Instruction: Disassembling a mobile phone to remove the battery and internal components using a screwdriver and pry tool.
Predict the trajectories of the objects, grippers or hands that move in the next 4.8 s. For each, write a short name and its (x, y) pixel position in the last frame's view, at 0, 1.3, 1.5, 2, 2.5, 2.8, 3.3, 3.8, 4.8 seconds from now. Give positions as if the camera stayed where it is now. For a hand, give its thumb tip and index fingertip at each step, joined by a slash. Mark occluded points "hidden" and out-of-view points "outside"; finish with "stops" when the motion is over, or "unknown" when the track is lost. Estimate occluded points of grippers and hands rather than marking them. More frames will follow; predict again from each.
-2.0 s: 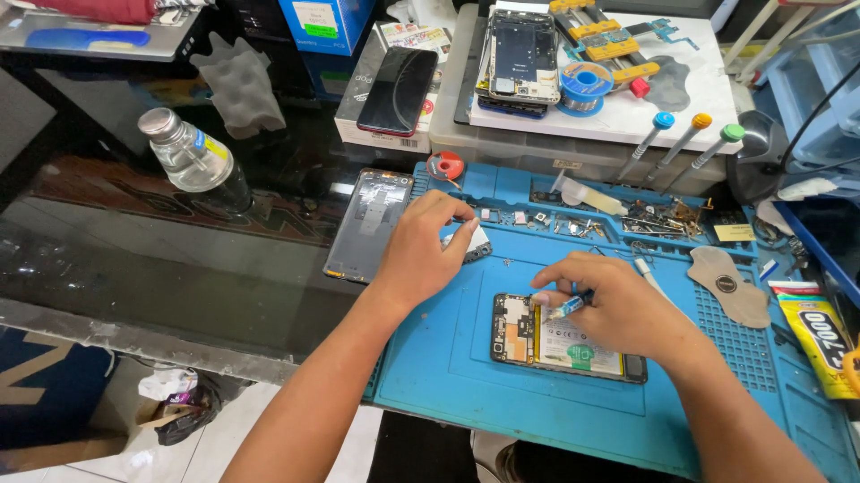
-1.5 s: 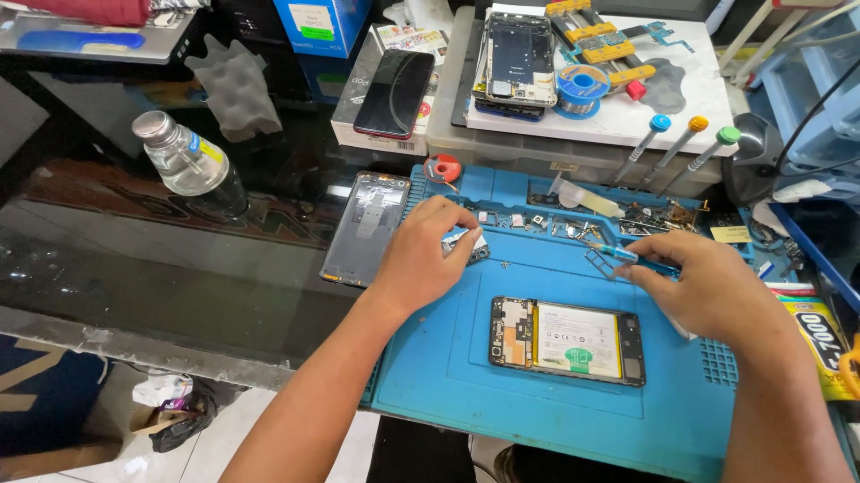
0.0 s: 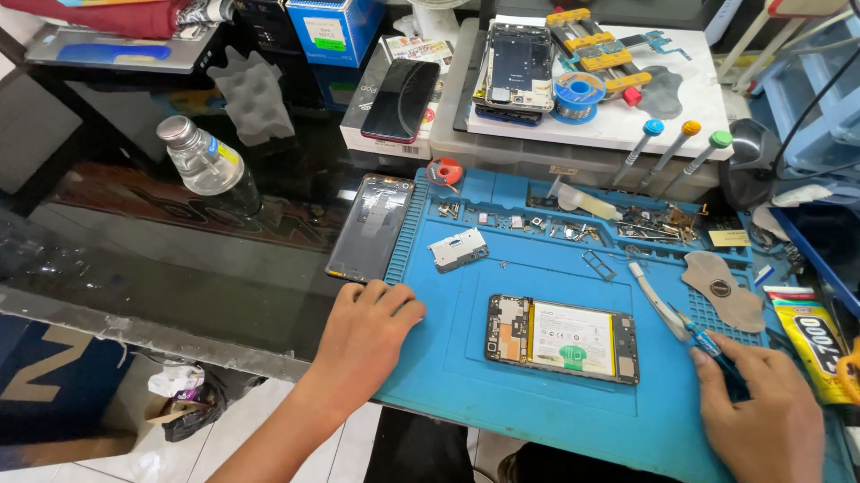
opened black smartphone: (560, 339) (560, 339) (557, 336) (572, 324) (540, 351) (550, 367) (549, 362) (528, 347) (510, 341)
white phone battery with green tab: (571, 339) (571, 339) (568, 337) (582, 329) (548, 363) (551, 381) (552, 377) (539, 350) (522, 350)
left hand: (387, 314)/(415, 313) (494, 366)/(489, 322) (491, 349)/(489, 319) (484, 322)/(463, 275) (541, 351)/(534, 308) (546, 360)/(545, 310) (541, 357)/(541, 316) (498, 328)/(528, 301) (469, 322)/(521, 295)
right hand: (696, 359)/(717, 326) (558, 375)/(551, 295) (555, 385)/(558, 299) (552, 362)/(582, 278) (583, 351)/(592, 308) (547, 347)/(541, 330) (558, 347)/(556, 328) (535, 367)/(536, 368) (525, 362)/(524, 377)

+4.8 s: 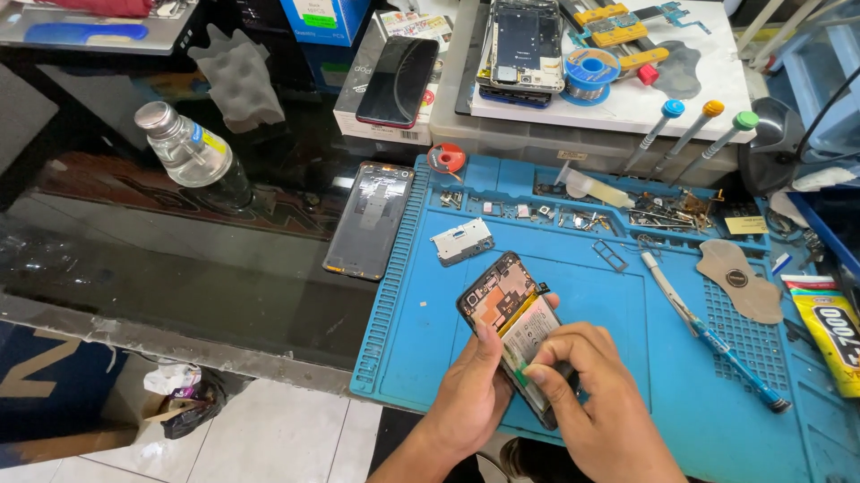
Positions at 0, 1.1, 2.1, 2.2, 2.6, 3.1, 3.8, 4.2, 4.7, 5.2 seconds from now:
opened black smartphone: (521, 339) (520, 339) (516, 342) (516, 342) (516, 343) (514, 346) (486, 336) (415, 333) (446, 335) (490, 345)
white phone battery with green tab: (533, 347) (533, 347) (534, 348) (536, 349) (542, 349) (588, 342) (653, 307) (635, 274) (589, 263) (586, 269)
orange flex cable: hidden hidden hidden hidden hidden (536, 353) (513, 329) (437, 322) (468, 326) (519, 342)
left hand: (480, 322)/(533, 291) (480, 319)/(538, 293) (474, 315)/(521, 287) (475, 313)/(543, 303) (477, 314)/(550, 311) (460, 305)/(520, 297) (421, 305)/(490, 278) (349, 321)/(395, 271) (374, 321)/(421, 268) (501, 343)/(491, 281)
right hand: (537, 361)/(536, 376) (531, 365)/(535, 379) (546, 362)/(548, 384) (549, 362)/(551, 381) (560, 359)/(558, 380) (641, 319)/(617, 325) (706, 287)/(653, 273) (642, 289)/(643, 261) (591, 289)/(571, 270) (584, 305)/(567, 275)

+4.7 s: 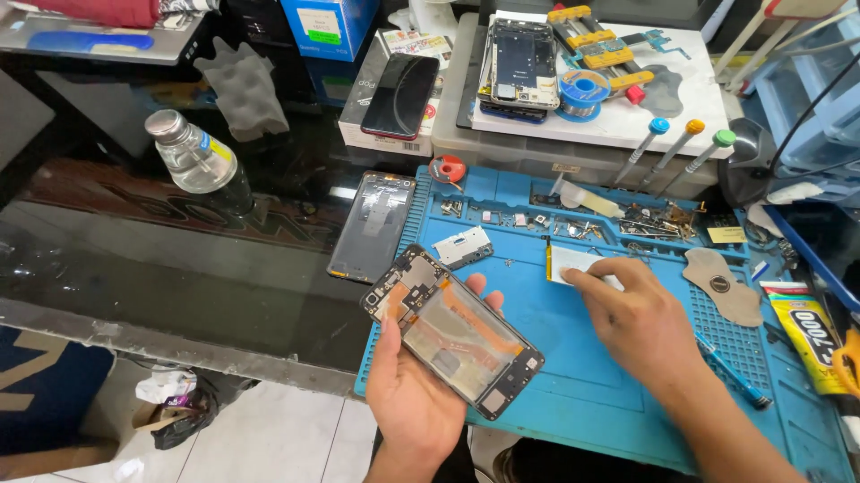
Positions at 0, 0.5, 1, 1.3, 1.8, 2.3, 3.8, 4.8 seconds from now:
opened black smartphone: (453, 331) (496, 342) (532, 341) (566, 344) stops
blue precision screwdriver: (722, 362) (722, 362) (722, 362) (722, 362) (722, 362) (715, 356) (646, 272) (569, 313)
orange flex cable: (474, 322) (553, 354) (588, 331) (614, 328) (589, 324) (578, 319) stops
left hand: (384, 317)/(428, 269) (505, 339)/(493, 282) (538, 345)/(525, 298) (531, 358)/(496, 271) (522, 378)/(497, 295) (521, 373)/(497, 293) (525, 372)/(511, 307) (525, 374)/(514, 307)
right hand: (585, 293)/(567, 275) (579, 308)/(563, 280) (580, 344)/(558, 306) (607, 328)/(578, 305) (609, 321)/(592, 289) (692, 365)/(702, 328) (671, 242)/(694, 204) (561, 327)/(563, 316)

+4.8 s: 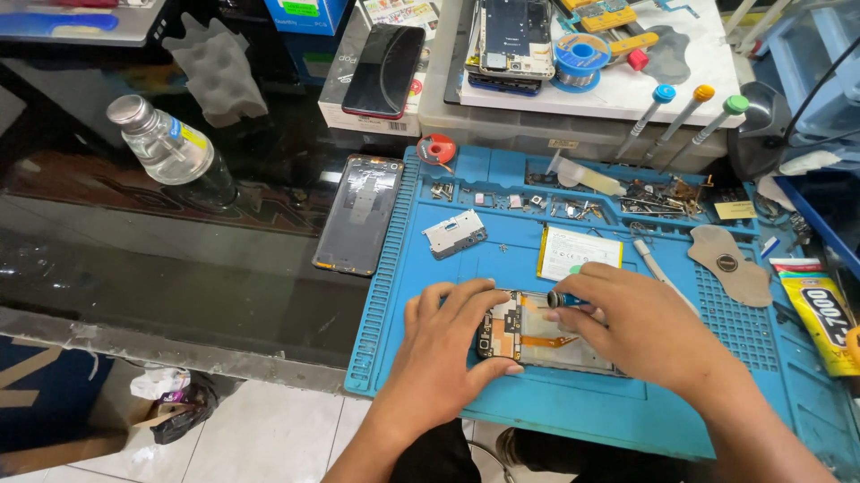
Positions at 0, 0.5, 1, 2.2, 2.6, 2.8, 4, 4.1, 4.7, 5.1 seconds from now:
blue precision screwdriver: (564, 301) (536, 338) (539, 340) (531, 342) (529, 338) (529, 337) (542, 332) (547, 331) (651, 324) (715, 331)
orange flex cable: (548, 341) hidden hidden hidden hidden hidden hidden hidden (597, 335) (632, 341)
right hand: (557, 316)/(559, 303) (541, 336)/(518, 330) (536, 339)/(518, 331) (527, 337)/(512, 334) (526, 338)/(513, 338) (526, 337)/(511, 339) (541, 343)/(528, 340) (554, 336)/(533, 339) (645, 326)/(609, 335) (693, 338)/(662, 337)

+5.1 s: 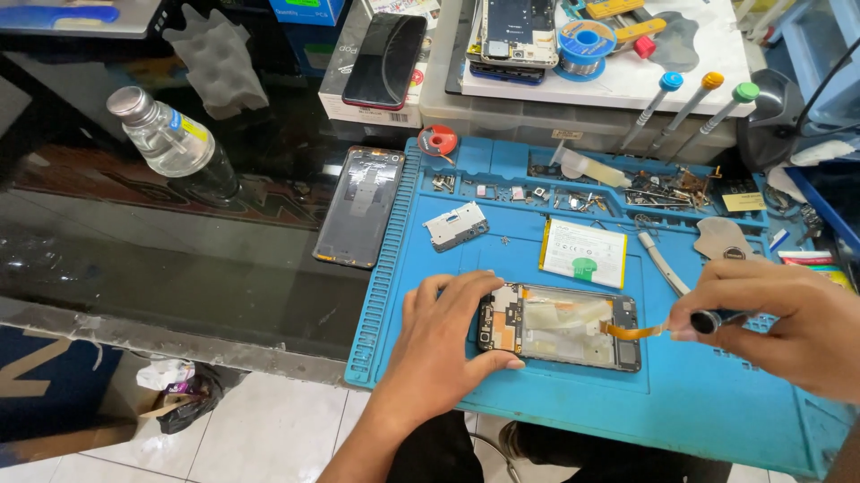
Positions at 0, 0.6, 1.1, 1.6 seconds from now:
blue precision screwdriver: (719, 319) (634, 396) (552, 363) (554, 362)
orange flex cable: (636, 333) (588, 323) stops
right hand: (699, 330)/(666, 329) (624, 414)/(589, 407) (558, 369)/(529, 330) (557, 371)/(527, 336)

